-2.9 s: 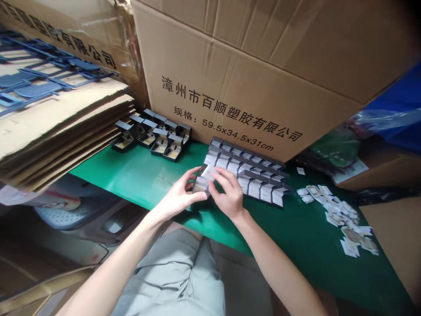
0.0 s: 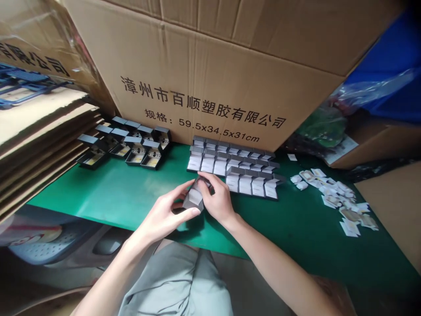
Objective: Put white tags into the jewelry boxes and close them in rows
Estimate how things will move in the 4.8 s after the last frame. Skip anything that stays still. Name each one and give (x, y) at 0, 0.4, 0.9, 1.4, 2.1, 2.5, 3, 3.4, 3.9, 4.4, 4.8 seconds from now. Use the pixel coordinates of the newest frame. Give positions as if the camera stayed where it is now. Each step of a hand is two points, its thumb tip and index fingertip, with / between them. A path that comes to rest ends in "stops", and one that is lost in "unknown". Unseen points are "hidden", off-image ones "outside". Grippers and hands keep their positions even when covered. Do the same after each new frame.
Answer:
dark gray jewelry box: (195, 196) (191, 189) (187, 184) (190, 182) (189, 178) (189, 180) (171, 174) (168, 172) (170, 173) stops
white lid liner card: (196, 195) (192, 186) (188, 181) (191, 178) (190, 175) (189, 176) (170, 170) (167, 170) (169, 170) stops
white padded insert: hidden hidden hidden hidden (304, 186) (292, 204) (191, 193) (189, 194) (191, 201) stops
left hand: (198, 207)/(193, 181) (195, 198)/(187, 179) (193, 195)/(182, 172) (195, 193)/(183, 169) (195, 190)/(181, 165) (194, 191)/(181, 166) (179, 184)/(160, 163) (177, 184)/(156, 164) (179, 185)/(160, 163) stops
right hand: (201, 180)/(197, 174) (200, 180)/(200, 167) (204, 183)/(199, 171) (285, 168)/(284, 159) (298, 183)/(300, 183) (288, 209)/(294, 207) (188, 202)/(192, 192) (196, 201)/(194, 186) (193, 202)/(194, 200) (197, 213)/(188, 204) (197, 212)/(189, 200)

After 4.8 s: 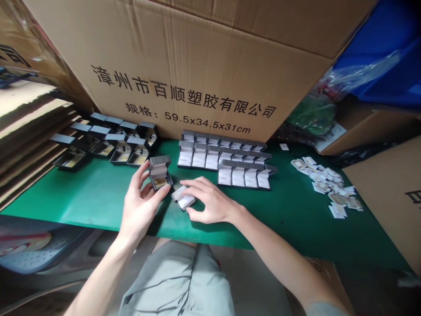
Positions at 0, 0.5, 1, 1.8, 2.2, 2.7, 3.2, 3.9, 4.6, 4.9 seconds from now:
dark gray jewelry box: (160, 173) (162, 174) (180, 181) (186, 183) (183, 181) (178, 180) (178, 181) (175, 182) stops
white lid liner card: (159, 169) (161, 170) (181, 173) (184, 174) (185, 174) (181, 172) (181, 174) (178, 178) stops
white padded insert: (184, 197) (187, 192) (188, 186) (183, 190) (179, 188) (175, 186) (173, 188) stops
left hand: (170, 185)/(149, 162) (172, 186)/(150, 163) (183, 196)/(173, 170) (184, 199)/(180, 174) (178, 193)/(175, 174) (170, 191)/(168, 172) (174, 194)/(169, 173) (172, 196)/(168, 172) (172, 196)/(171, 173) (177, 197)/(170, 170)
right hand: (189, 210)/(180, 198) (190, 199)/(191, 191) (192, 193)/(191, 187) (187, 197)/(183, 188) (183, 202)/(181, 189) (192, 195)/(186, 194) (191, 201)/(182, 194) (187, 204)/(177, 197) (183, 207)/(177, 200) (177, 213)/(175, 197)

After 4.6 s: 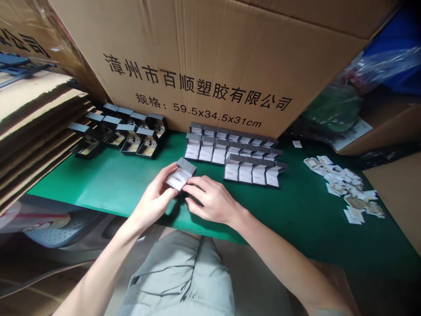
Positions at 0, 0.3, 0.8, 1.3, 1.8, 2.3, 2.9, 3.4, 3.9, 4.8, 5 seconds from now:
dark gray jewelry box: (182, 175) (180, 174) (178, 172) (176, 174) (178, 177) (185, 183) (186, 185) (186, 189) (185, 187) (185, 186) (185, 183)
white padded insert: (177, 180) (176, 179) (174, 177) (170, 179) (171, 182) (181, 192) (185, 195) (186, 195) (187, 195) (186, 193) (186, 190)
right hand: (188, 198)/(182, 191) (182, 204)/(180, 188) (188, 198)/(179, 189) (189, 200)/(176, 192) (193, 189)/(188, 188) (193, 187)/(198, 195) (184, 192)/(191, 193) (185, 194)/(197, 195) (186, 188)/(193, 193) (187, 186)/(191, 190) (188, 183)/(191, 187)

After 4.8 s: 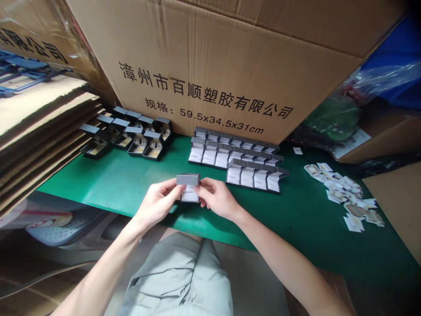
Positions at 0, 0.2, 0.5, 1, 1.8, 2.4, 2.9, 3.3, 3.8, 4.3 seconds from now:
dark gray jewelry box: (189, 188) (189, 185) (190, 181) (193, 179) (200, 176) (219, 172) stops
white lid liner card: hidden hidden (190, 179) (194, 176) (202, 174) hidden hidden hidden hidden hidden
white padded insert: (190, 195) (190, 192) (190, 188) (192, 187) (198, 182) (214, 175) (214, 173) (214, 173) (216, 172) hidden
left hand: (185, 185)/(188, 187) (187, 182)/(191, 179) (189, 183)/(190, 173) (190, 182)/(187, 173) (190, 183)/(193, 179) (187, 180)/(190, 179) (187, 180)/(189, 178) (187, 180)/(190, 179) stops
right hand: (192, 187)/(195, 192) (192, 185)/(195, 189) (195, 184)/(197, 186) (190, 196)/(192, 192) (199, 189)/(194, 190) (206, 184)/(208, 185) (211, 183)/(207, 185) (214, 182)/(208, 184) (210, 182)/(207, 182) (214, 183)/(205, 185)

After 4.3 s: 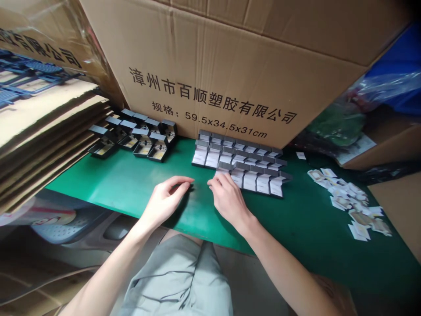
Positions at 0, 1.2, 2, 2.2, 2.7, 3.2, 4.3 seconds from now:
dark gray jewelry box: (101, 142) (100, 143) (199, 198) (205, 203) (203, 199) (198, 188) (201, 184)
left hand: (191, 183)/(194, 183) (109, 161)/(107, 155) (189, 215)/(188, 193) (201, 216)/(192, 178) (200, 214)/(195, 178) (201, 199)/(185, 168) (201, 197)/(184, 168)
right hand: (217, 186)/(208, 188) (214, 182)/(206, 171) (202, 191)/(199, 179) (210, 195)/(202, 176) (205, 191)/(204, 183) (319, 176)/(316, 169) (295, 152)/(298, 148)

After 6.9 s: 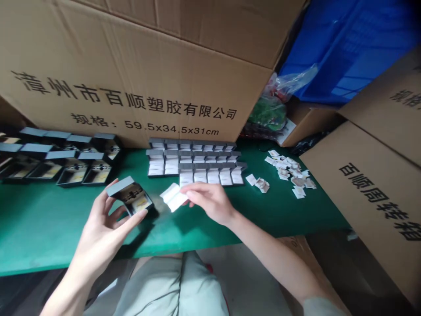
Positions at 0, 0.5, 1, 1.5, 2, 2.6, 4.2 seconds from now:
dark gray jewelry box: (131, 198) (132, 198) (140, 203) (132, 210) (133, 212) (129, 213) hidden
white lid liner card: (174, 197) (155, 190) (141, 207) (131, 211) (130, 214) (129, 212) hidden
left hand: (148, 207)/(121, 179) (143, 209)/(116, 183) (146, 216)/(128, 185) (134, 215)/(122, 187) (136, 214)/(126, 187) (136, 211)/(125, 189) unknown
right hand: (188, 194)/(182, 193) (159, 195)/(165, 189) (152, 211)/(144, 209) (146, 228)/(137, 218) (148, 230)/(134, 223) (150, 227)/(142, 227) (150, 224)/(150, 228)

